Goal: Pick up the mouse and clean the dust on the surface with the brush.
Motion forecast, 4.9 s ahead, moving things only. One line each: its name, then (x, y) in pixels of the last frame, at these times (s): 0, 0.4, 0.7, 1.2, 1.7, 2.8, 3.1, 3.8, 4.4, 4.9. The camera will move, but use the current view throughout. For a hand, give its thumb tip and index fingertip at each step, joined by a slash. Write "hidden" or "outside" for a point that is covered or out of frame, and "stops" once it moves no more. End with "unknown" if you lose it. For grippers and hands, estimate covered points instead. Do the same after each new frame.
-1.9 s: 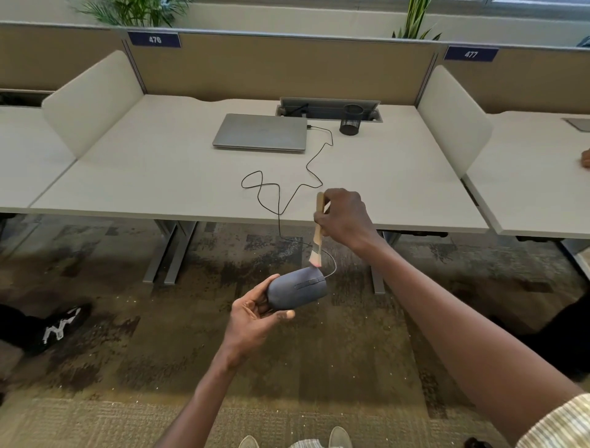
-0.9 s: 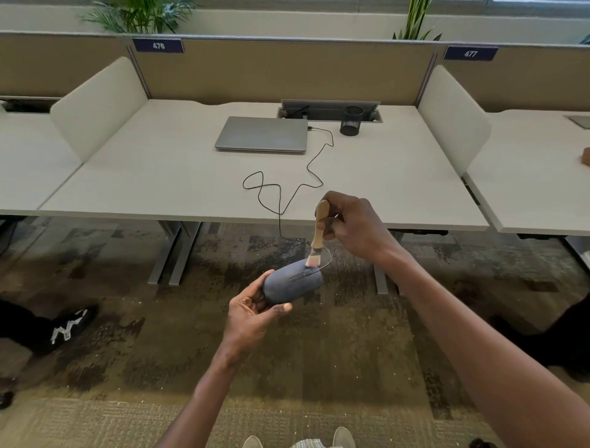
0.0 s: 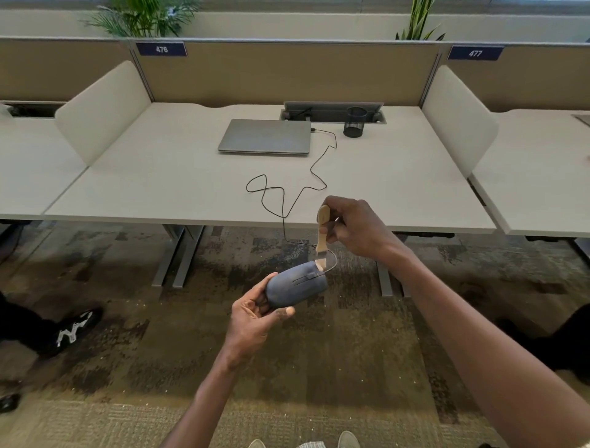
dark gray wired mouse: (296, 285) (296, 285) (299, 287) (301, 291) (301, 283) (290, 275) (282, 271) stops
small wooden-handled brush: (322, 239) (322, 236) (300, 234) (307, 241) (309, 233) (269, 263) (290, 274) (310, 256) (328, 247) (327, 240)
left hand: (288, 317)/(275, 278) (291, 317)/(274, 278) (293, 319)/(278, 280) (296, 324)/(279, 283) (294, 316)/(278, 278) (295, 299)/(281, 273) (291, 299)/(272, 266) (282, 293)/(264, 261) (281, 296)/(264, 262) (281, 300)/(263, 265)
right hand: (343, 226)/(328, 225) (327, 221)/(328, 220) (304, 216)/(307, 200) (310, 225)/(314, 218) (315, 214)/(317, 207) (290, 244)/(269, 251) (309, 261)/(292, 269) (317, 245)/(320, 241) (335, 233)/(340, 232) (335, 222)/(340, 214)

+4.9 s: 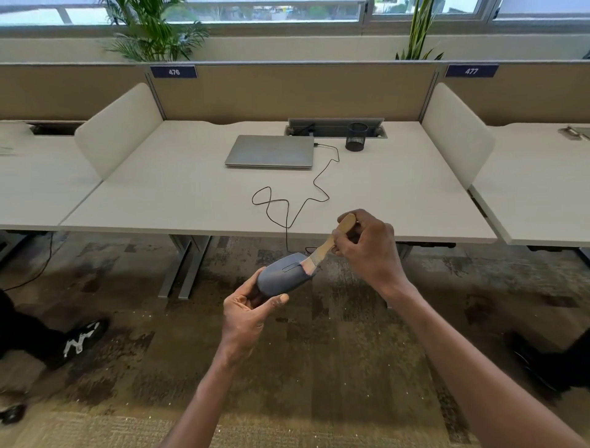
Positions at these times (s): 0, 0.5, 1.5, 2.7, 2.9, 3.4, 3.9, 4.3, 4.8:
small wooden-handled brush: (327, 246) (333, 241) (324, 239) (343, 234) (342, 226) (317, 244) (296, 245) (291, 240) (290, 250)
left hand: (284, 304)/(266, 271) (289, 305)/(269, 274) (283, 308)/(268, 273) (283, 298)/(266, 267) (277, 302)/(263, 268) (278, 299)/(262, 266) (277, 296)/(260, 264) stops
right hand: (335, 229)/(340, 222) (340, 225)/(346, 207) (344, 229)/(330, 227) (352, 220)/(350, 220) (349, 215)/(350, 213) (332, 238)/(323, 238) (309, 240)/(300, 241) (305, 232)/(296, 233) (304, 241)/(294, 245)

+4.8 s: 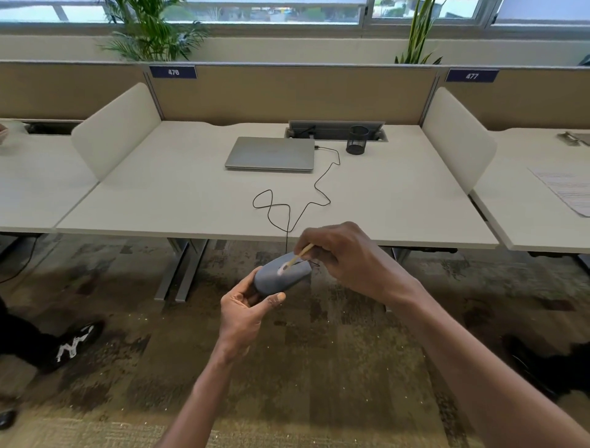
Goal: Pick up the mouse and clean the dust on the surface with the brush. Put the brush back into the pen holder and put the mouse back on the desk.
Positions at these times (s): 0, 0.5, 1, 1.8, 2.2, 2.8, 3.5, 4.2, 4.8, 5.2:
dark gray wired mouse: (283, 274) (281, 274) (284, 272) (295, 271) (327, 263) (349, 214) (334, 157) (346, 145) stops
small wooden-handled brush: (296, 259) (317, 272) (333, 248) (374, 254) (407, 274) (420, 232) (387, 155) (376, 107) (361, 124) (357, 135)
left hand: (283, 301)/(266, 268) (280, 302)/(264, 269) (281, 301)/(266, 268) (294, 299)/(273, 269) (335, 286)/(307, 263) (366, 228)/(333, 221) (345, 167)/(323, 161) (355, 155)/(337, 148) (361, 156)/(345, 145) (361, 154)/(341, 148)
right hand: (311, 250)/(301, 253) (330, 269)/(313, 270) (342, 234)/(344, 234) (382, 240)/(385, 243) (413, 264)/(413, 268) (429, 224)/(427, 225) (394, 151)/(394, 149) (385, 99)/(383, 100) (368, 113)/(363, 110) (363, 125)/(357, 122)

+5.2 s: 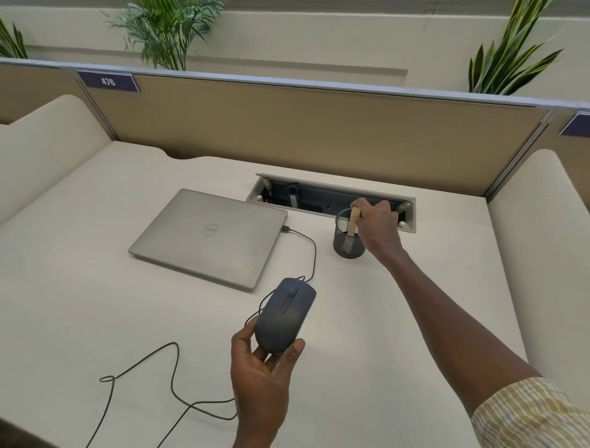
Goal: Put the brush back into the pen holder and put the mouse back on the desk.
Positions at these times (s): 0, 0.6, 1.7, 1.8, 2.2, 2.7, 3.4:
dark gray wired mouse: (286, 315) (287, 312) (272, 308) (277, 311) (300, 328) (302, 340) (304, 345)
left hand: (302, 350)/(266, 319) (304, 347)/(268, 315) (290, 345)/(252, 308) (291, 351)/(261, 308) (283, 337)/(299, 335) (286, 339)/(301, 349) (283, 343)/(289, 367)
right hand: (362, 217)/(355, 206) (363, 208)/(359, 201) (283, 324)/(295, 295) (289, 326)/(297, 297) (312, 341)/(314, 319) (310, 350)/(303, 340) (314, 357)/(315, 363)

